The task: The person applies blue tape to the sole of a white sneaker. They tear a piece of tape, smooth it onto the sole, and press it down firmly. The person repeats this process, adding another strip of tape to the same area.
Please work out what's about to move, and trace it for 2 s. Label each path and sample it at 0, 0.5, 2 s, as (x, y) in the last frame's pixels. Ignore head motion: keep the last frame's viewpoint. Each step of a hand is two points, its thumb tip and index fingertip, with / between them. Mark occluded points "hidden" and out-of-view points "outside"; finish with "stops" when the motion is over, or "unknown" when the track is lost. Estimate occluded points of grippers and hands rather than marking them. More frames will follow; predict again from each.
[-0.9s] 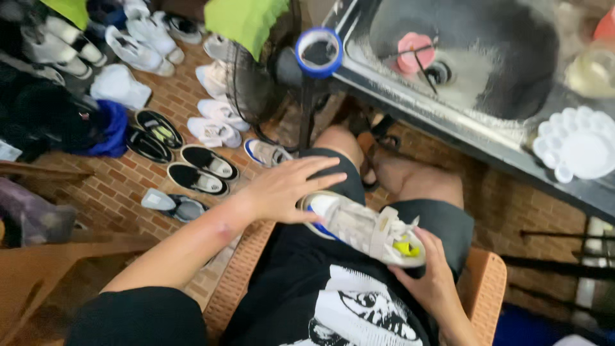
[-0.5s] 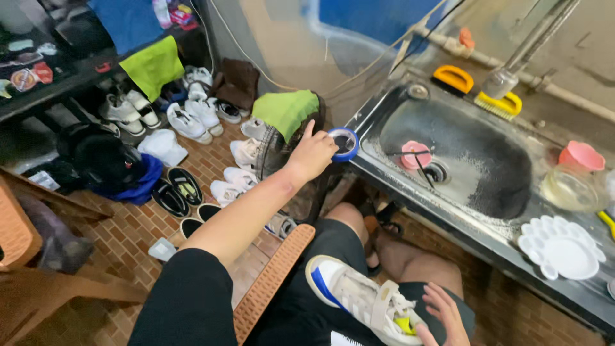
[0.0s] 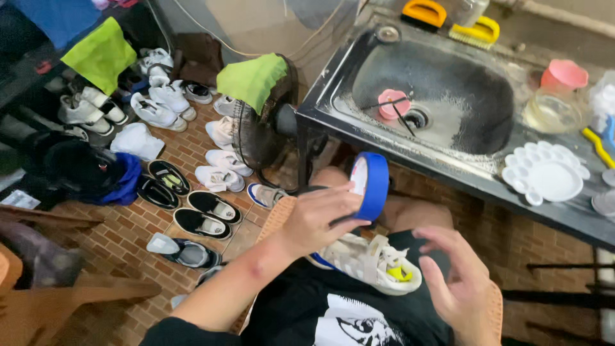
blue tape roll: (369, 186) (382, 222) (379, 228)
left hand: (365, 219)/(361, 206) (389, 252)/(385, 232) (390, 257)/(385, 239)
right hand: (424, 252)/(422, 228) (381, 255)/(382, 249) (429, 230)/(431, 227)

